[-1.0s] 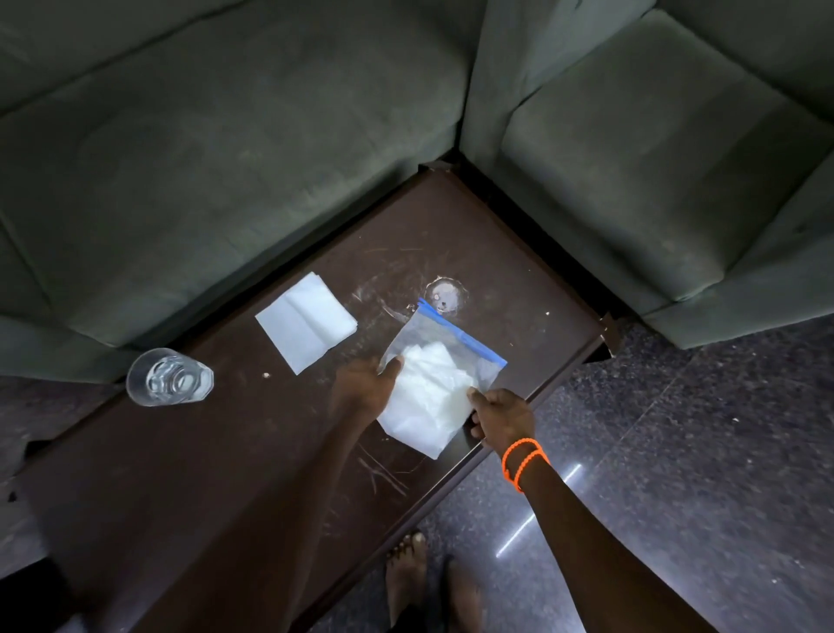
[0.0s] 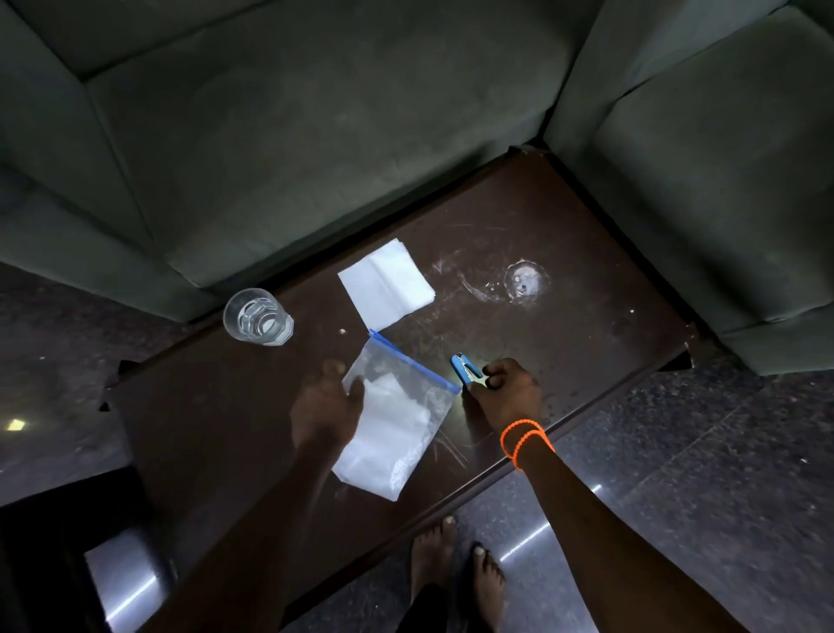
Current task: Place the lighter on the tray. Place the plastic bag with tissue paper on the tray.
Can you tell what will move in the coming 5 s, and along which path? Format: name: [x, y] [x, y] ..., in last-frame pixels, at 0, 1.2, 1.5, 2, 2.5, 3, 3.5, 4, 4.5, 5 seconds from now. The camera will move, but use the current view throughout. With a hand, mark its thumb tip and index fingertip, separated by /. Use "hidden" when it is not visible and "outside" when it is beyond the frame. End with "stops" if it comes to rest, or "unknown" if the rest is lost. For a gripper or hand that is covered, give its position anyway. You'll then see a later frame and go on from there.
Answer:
blue lighter: [468, 371] [303, 437] [123, 574] outside outside outside stops
clear zip bag with tissue paper: [392, 416] [380, 398] [380, 398] [380, 398] [380, 398] [380, 398] [380, 398] [392, 412] [352, 412] [126, 588]
left hand: [358, 381]/[343, 374] [271, 467]/[274, 439] outside/[56, 601] outside outside outside [182, 496]/[166, 460] [351, 422]/[330, 400] [272, 434]/[276, 425] [60, 576]/[70, 561]
right hand: [470, 387]/[480, 376] [295, 470]/[283, 446] [100, 621]/[93, 596] outside outside outside [235, 499]/[226, 485] [417, 437]/[436, 446] [402, 406]/[372, 438] [152, 575]/[151, 536]

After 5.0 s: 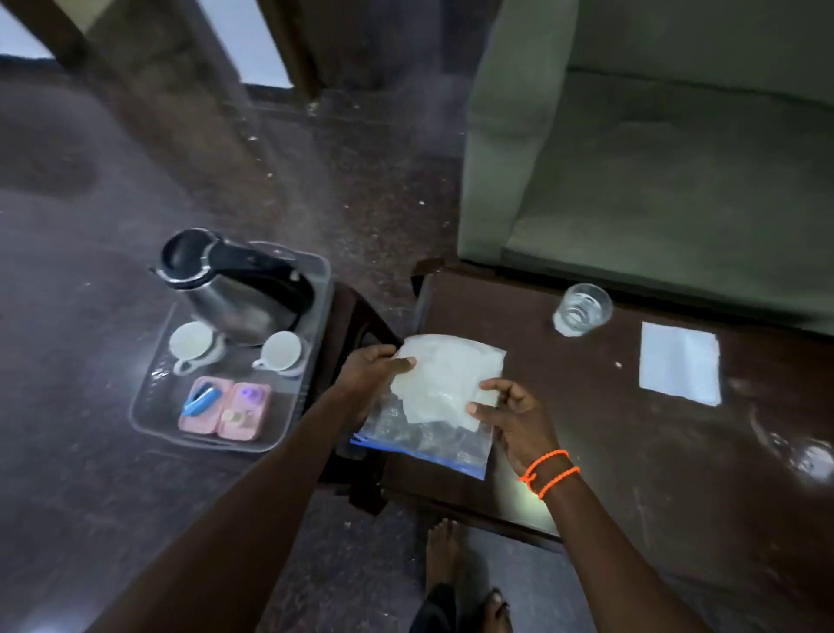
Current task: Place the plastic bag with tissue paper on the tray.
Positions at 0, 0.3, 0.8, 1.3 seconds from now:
clear zip bag with tissue paper: [433, 403] [304, 388] [216, 409] [210, 406]
left hand: [413, 364]/[403, 358] [280, 357]/[273, 337] [185, 387]/[179, 357] [169, 345]/[161, 322]
right hand: [466, 414]/[479, 392] [346, 369]/[352, 358] [245, 391]/[259, 364] [266, 351]/[282, 326]

